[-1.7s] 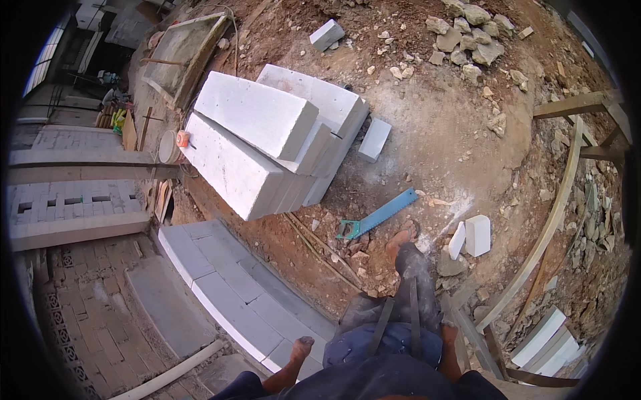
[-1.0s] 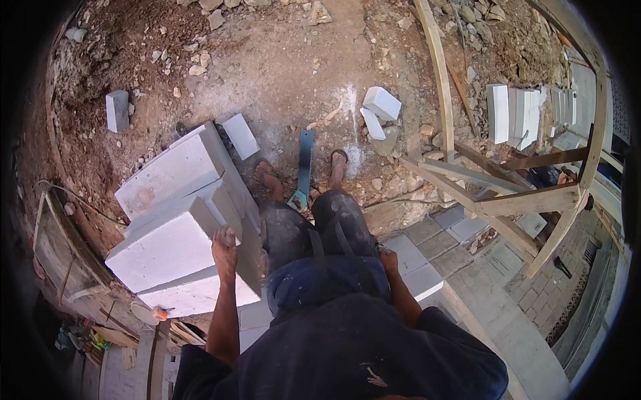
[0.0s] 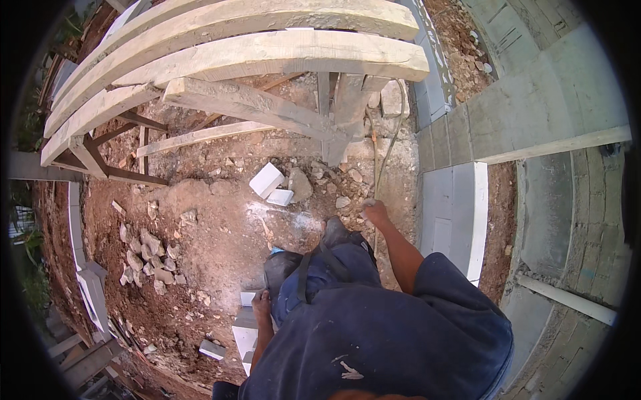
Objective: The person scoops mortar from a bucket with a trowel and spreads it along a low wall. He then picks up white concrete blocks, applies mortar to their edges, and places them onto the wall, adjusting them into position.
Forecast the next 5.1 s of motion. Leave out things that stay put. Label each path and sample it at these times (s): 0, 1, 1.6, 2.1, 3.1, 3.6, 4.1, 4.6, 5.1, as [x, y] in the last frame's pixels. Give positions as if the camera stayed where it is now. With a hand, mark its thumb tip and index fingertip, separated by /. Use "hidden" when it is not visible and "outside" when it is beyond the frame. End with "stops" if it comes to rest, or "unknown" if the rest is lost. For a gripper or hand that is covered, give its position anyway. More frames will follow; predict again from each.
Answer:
left hand: [264, 291]/[262, 289] [274, 268]/[274, 268] [266, 260]/[267, 260] [347, 200]/[342, 201] [362, 144]/[353, 148] [376, 141]/[372, 149] [345, 27]/[340, 33] [368, 41]/[359, 46] [358, 42]/[351, 48]
right hand: [360, 207]/[359, 207] [390, 200]/[389, 199] [381, 202]/[381, 199] [431, 173]/[430, 174] [371, 84]/[370, 85] [350, 52]/[350, 55] [373, 18]/[375, 20] [353, 16]/[359, 18] [336, 14]/[342, 20]

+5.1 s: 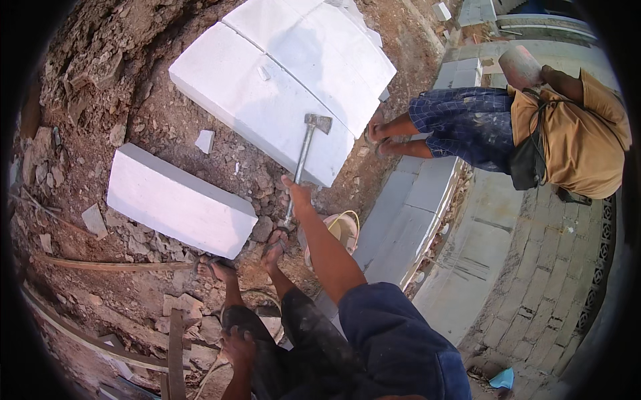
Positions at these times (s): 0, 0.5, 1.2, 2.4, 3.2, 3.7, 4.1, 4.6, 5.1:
metal-handled hatchet: [303, 158] [205, 218] [148, 236] stops
white block with a broken end: [180, 203] [180, 203] [180, 203] [191, 206] [195, 209] [183, 219] [177, 215] [173, 221] [253, 244]
left hand: [250, 335]/[236, 327] [258, 329]/[247, 325] [250, 333]/[240, 328] [249, 341]/[241, 337] [250, 338]/[243, 334] [249, 339]/[242, 335] [251, 338]/[243, 334] [250, 334]/[241, 331] [252, 321]/[243, 318]
right hand: [286, 175]/[289, 188] [229, 246]/[242, 247] [218, 247]/[222, 238] [195, 198]/[207, 170] [191, 207]/[205, 173] [186, 245]/[190, 195] [188, 249]/[194, 201] [194, 254]/[192, 212] [281, 279]/[298, 232]

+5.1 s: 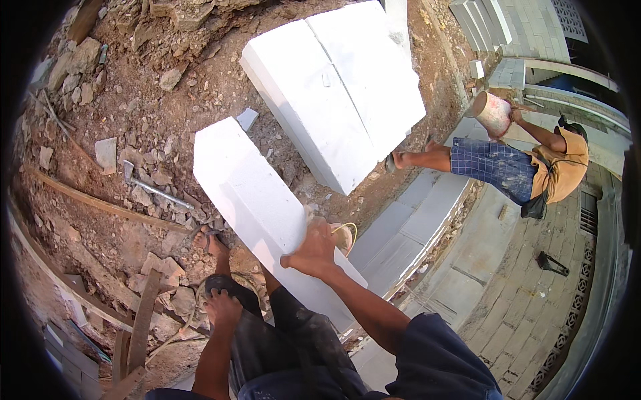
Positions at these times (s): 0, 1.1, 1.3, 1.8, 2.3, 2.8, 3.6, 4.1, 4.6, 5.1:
white block with a broken end: [272, 220] [372, 123] [376, 122] [373, 116] [366, 115] [372, 113] [372, 115] [359, 133] stops
left hand: [234, 300]/[224, 295] [237, 298]/[227, 294] [237, 300]/[227, 295] [248, 319]/[241, 319] [265, 290]/[261, 288] [198, 298]/[193, 293] [199, 344]/[196, 336] [206, 343]/[200, 332] [203, 314]/[198, 288] [205, 307]/[209, 285]
right hand: [286, 260]/[310, 222] [360, 128]/[397, 128] [362, 129]/[398, 120] [358, 132]/[393, 121] [353, 127]/[388, 118] [354, 120]/[387, 114] [362, 109]/[382, 111] [253, 308]/[264, 300] [239, 328]/[249, 327] [243, 323]/[250, 319]

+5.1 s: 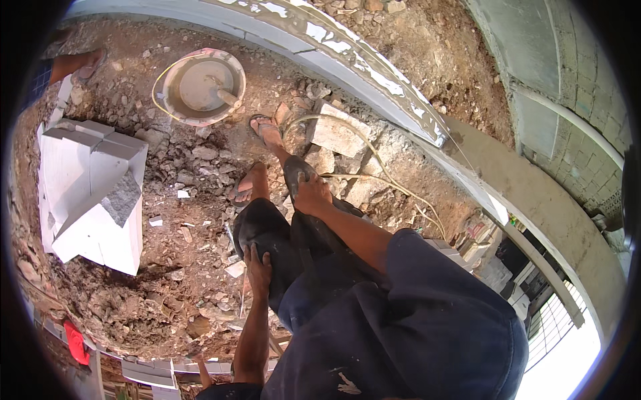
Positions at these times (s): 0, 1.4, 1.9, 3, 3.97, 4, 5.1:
mortar trowel: [219, 92] [225, 97] [348, 137] [431, 107] [451, 162] [453, 159] [453, 156]
left hand: [267, 253]/[253, 243] [291, 204]/[281, 200] [260, 194]/[250, 186] [237, 179]/[230, 170] [239, 186]/[232, 177] [239, 186]/[232, 177] [247, 189]/[240, 179]
right hand: [298, 196]/[304, 173] [240, 115]/[244, 116] [338, 175]/[328, 158] [429, 108]/[428, 113] [429, 165]/[432, 168] [429, 162]/[431, 166] [436, 159]/[438, 165]

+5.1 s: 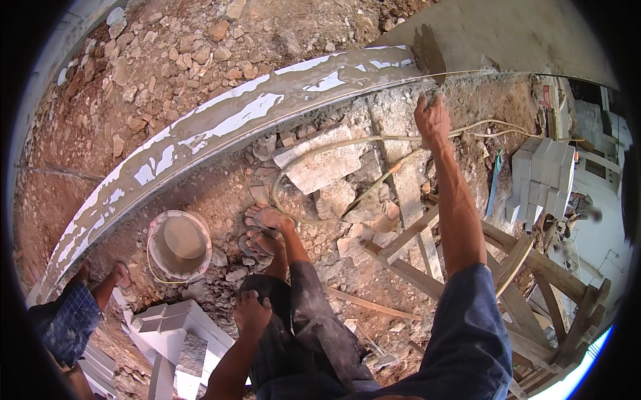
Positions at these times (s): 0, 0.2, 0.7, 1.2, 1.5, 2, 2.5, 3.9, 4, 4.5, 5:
mortar trowel: [432, 72] [428, 72] [426, 68] [431, 72] [424, 73] [206, 243] [186, 229] [184, 239] stops
left hand: [265, 301]/[255, 296] [264, 301]/[254, 298] [264, 303]/[254, 300] [266, 303]/[257, 299] [275, 299]/[263, 294] [295, 293]/[283, 290] [292, 286]/[285, 286] [301, 289]/[299, 289] [297, 289]/[296, 289] [259, 343]/[258, 342] [266, 306]/[268, 300]
right hand: [421, 94]/[435, 94] [422, 95]/[436, 94] [422, 94]/[439, 91] [420, 95]/[430, 102] [416, 105]/[421, 114] [248, 255]/[242, 241] [212, 225]/[204, 217] [206, 226]/[199, 219] [214, 236]/[211, 228] [206, 297]/[196, 276] [188, 377]/[169, 369]

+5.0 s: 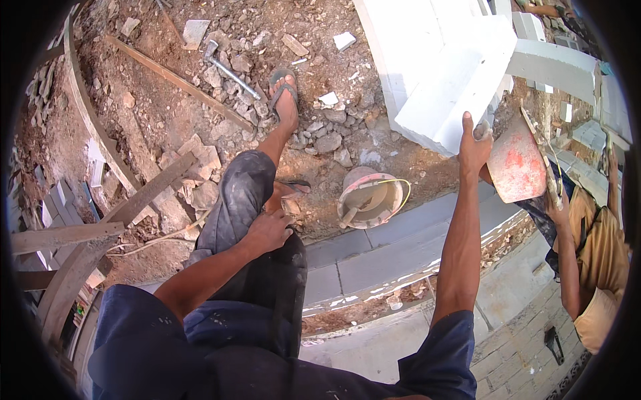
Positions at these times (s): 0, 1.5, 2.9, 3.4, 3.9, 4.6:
white block with a broken end: [463, 85] [276, 42] [290, 22] stops
whole white concrete block: [396, 60] [396, 60] [414, 102] [357, 101] [295, 218] [330, 205]
left hand: [291, 237]/[289, 226] [335, 168]/[331, 165] outside outside [325, 100]/[302, 102] [272, 229]/[343, 188]
right hand: [465, 115]/[482, 123] [285, 55]/[294, 13] [458, 144]/[450, 140] [381, 185]/[368, 177] [333, 330]/[314, 319] [365, 243]/[332, 239]

